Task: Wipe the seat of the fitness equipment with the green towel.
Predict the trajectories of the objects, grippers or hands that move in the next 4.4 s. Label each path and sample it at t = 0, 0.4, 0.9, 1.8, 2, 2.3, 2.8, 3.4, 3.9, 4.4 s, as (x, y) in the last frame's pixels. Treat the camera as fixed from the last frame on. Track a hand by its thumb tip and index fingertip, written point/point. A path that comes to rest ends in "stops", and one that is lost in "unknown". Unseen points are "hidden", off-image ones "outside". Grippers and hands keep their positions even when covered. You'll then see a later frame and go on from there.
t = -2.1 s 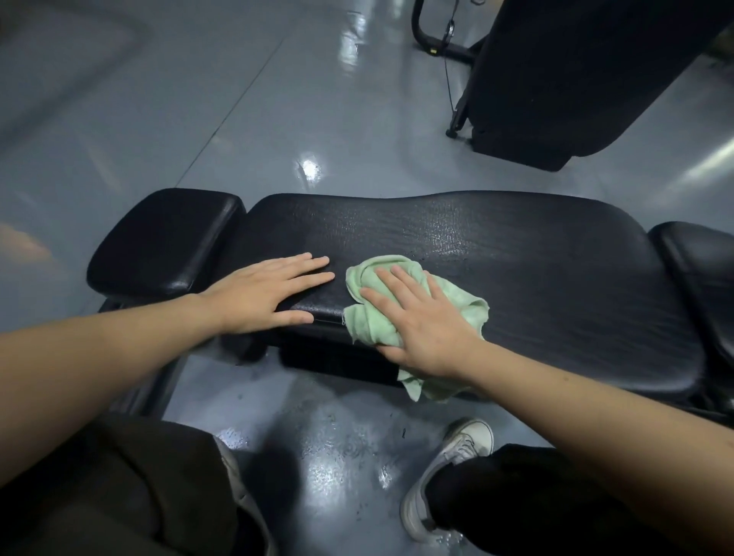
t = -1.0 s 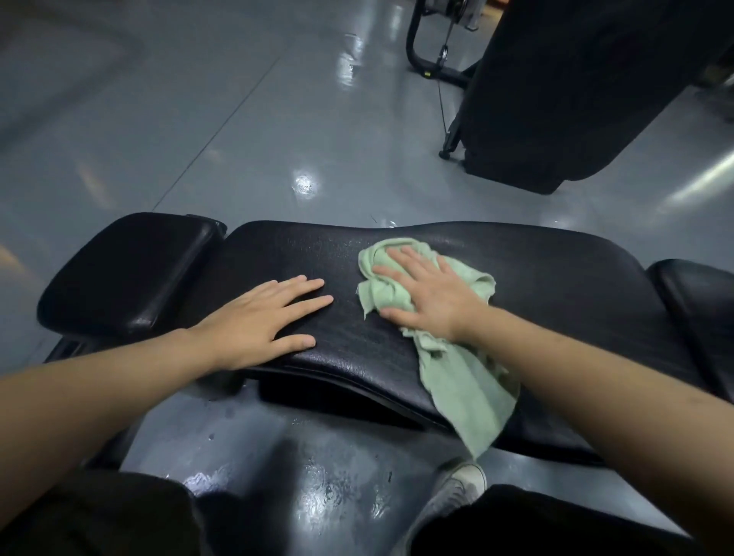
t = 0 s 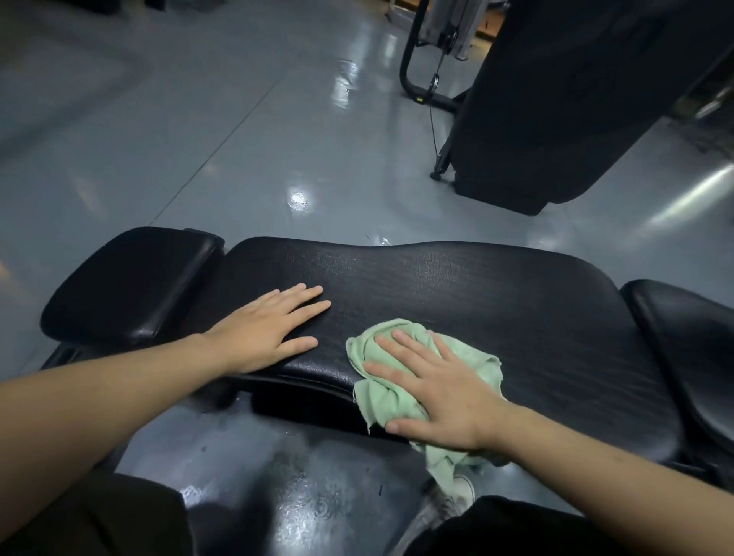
green towel: (424, 390) (433, 362) (413, 298) (325, 282) (372, 277) (411, 284) (334, 283) (288, 278) (351, 313) (337, 358)
left hand: (314, 339)/(328, 298) (313, 338)/(329, 298) (300, 330)/(317, 293) (273, 332)/(291, 294) (272, 333)/(292, 295) (272, 332)/(291, 296) (240, 337)/(260, 298) (230, 339)/(249, 300) (226, 343)/(245, 302) (188, 352)/(205, 306)
right hand: (387, 420)/(370, 361) (381, 355)/(372, 309) (366, 271)/(368, 244) (276, 252)/(287, 236) (333, 255)/(342, 242) (374, 264)/(377, 244) (284, 254)/(295, 235) (238, 253)/(242, 234) (312, 313)/(310, 277) (292, 379)/(288, 320)

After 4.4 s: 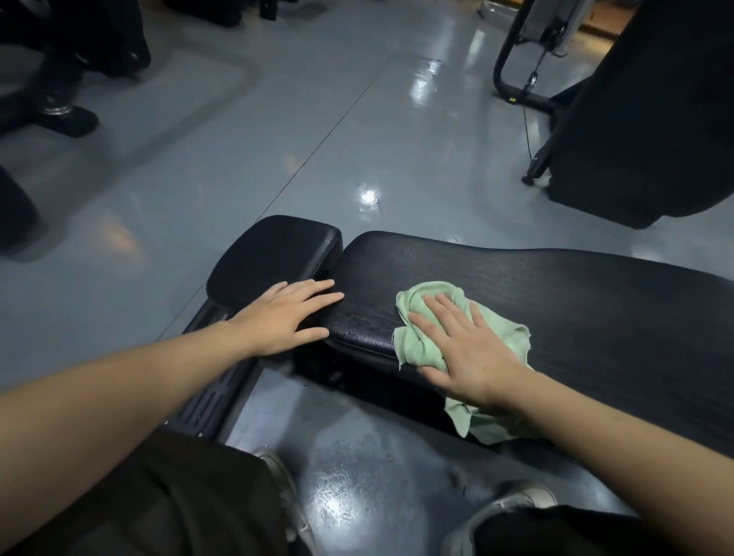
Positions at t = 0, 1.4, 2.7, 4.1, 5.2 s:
green towel: (463, 353) (426, 339) (394, 306) (453, 326) (335, 304)
left hand: (327, 329)/(340, 290) (292, 320)/(289, 270) (294, 322)/(295, 264) (409, 304)/(430, 263) (313, 299)/(326, 270)
right hand: (421, 366)/(413, 311) (385, 360)/(378, 307) (353, 303)/(351, 270) (448, 330)/(436, 278) (345, 309)/(338, 270)

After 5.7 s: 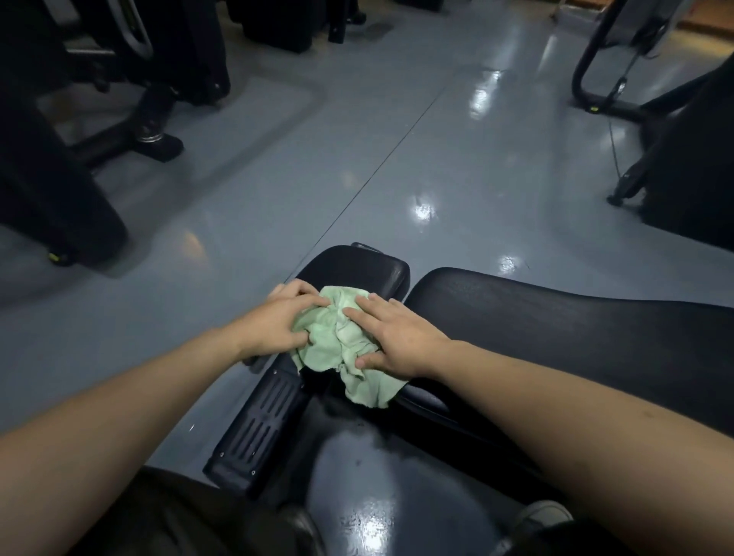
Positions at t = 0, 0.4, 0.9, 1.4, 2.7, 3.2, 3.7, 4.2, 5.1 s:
green towel: (344, 342) (354, 342) (351, 332) (373, 280) (353, 300) (369, 287) (341, 326) (358, 300) (336, 303)
left hand: (305, 334)/(330, 304) (380, 350)/(364, 296) (376, 344)/(374, 287) (404, 281)/(395, 248) (400, 298)/(399, 257) (411, 293)/(417, 276) (374, 357)/(379, 340) (401, 303)/(412, 279) (350, 282)/(343, 257)
right hand: (354, 362)/(349, 304) (440, 353)/(434, 307) (450, 359)/(434, 315) (447, 357)/(435, 315) (450, 356)/(435, 316) (449, 357)/(436, 316) (451, 359)/(434, 317) (410, 342)/(400, 302) (405, 337)/(400, 300)

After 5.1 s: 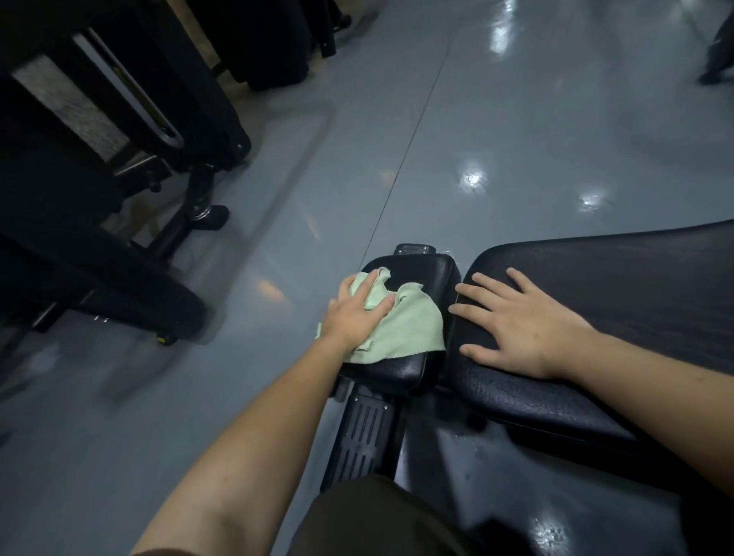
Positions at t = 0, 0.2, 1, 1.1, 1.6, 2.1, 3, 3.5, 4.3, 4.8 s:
green towel: (387, 321) (380, 342) (377, 327) (379, 336) (379, 354) (361, 345) (385, 330) (375, 356) (374, 344) (371, 348)
left hand: (393, 297)/(380, 271) (383, 318)/(364, 291) (405, 305)/(393, 273) (418, 324)/(407, 284) (405, 396)/(421, 331) (381, 390)/(396, 321) (414, 303)/(410, 271) (385, 329)/(377, 305) (409, 320)/(397, 285) (352, 376)/(346, 310)
right hand: (463, 346)/(450, 302) (464, 346)/(450, 303) (464, 345)/(450, 302) (464, 345)/(450, 303) (467, 347)/(451, 302) (465, 345)/(450, 302) (465, 346)/(449, 303) (465, 346)/(451, 304) (463, 347)/(449, 305) (385, 349)/(368, 298)

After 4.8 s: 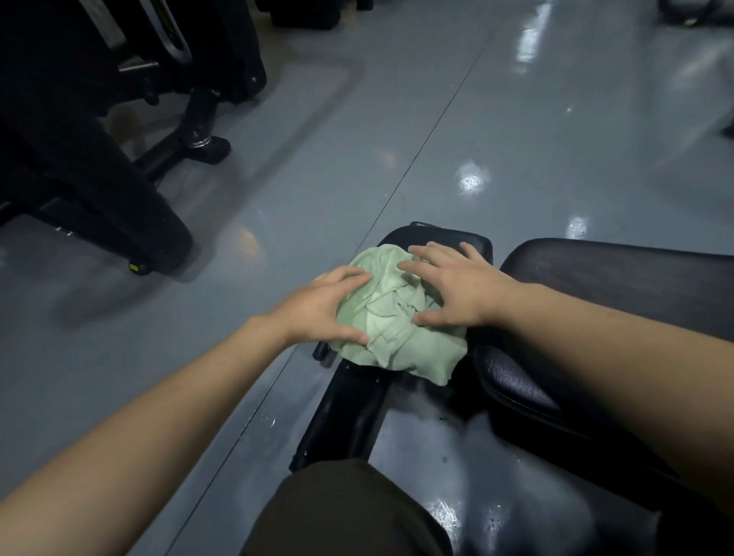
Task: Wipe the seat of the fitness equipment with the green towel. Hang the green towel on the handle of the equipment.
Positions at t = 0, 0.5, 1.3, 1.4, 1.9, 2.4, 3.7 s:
green towel: (395, 314) (392, 321) outside outside hidden hidden hidden
left hand: (370, 340)/(371, 271) (361, 324)/(373, 299) (725, 147)/outside outside unknown
right hand: (412, 317)/(400, 262) (417, 313)/(412, 298) outside unknown

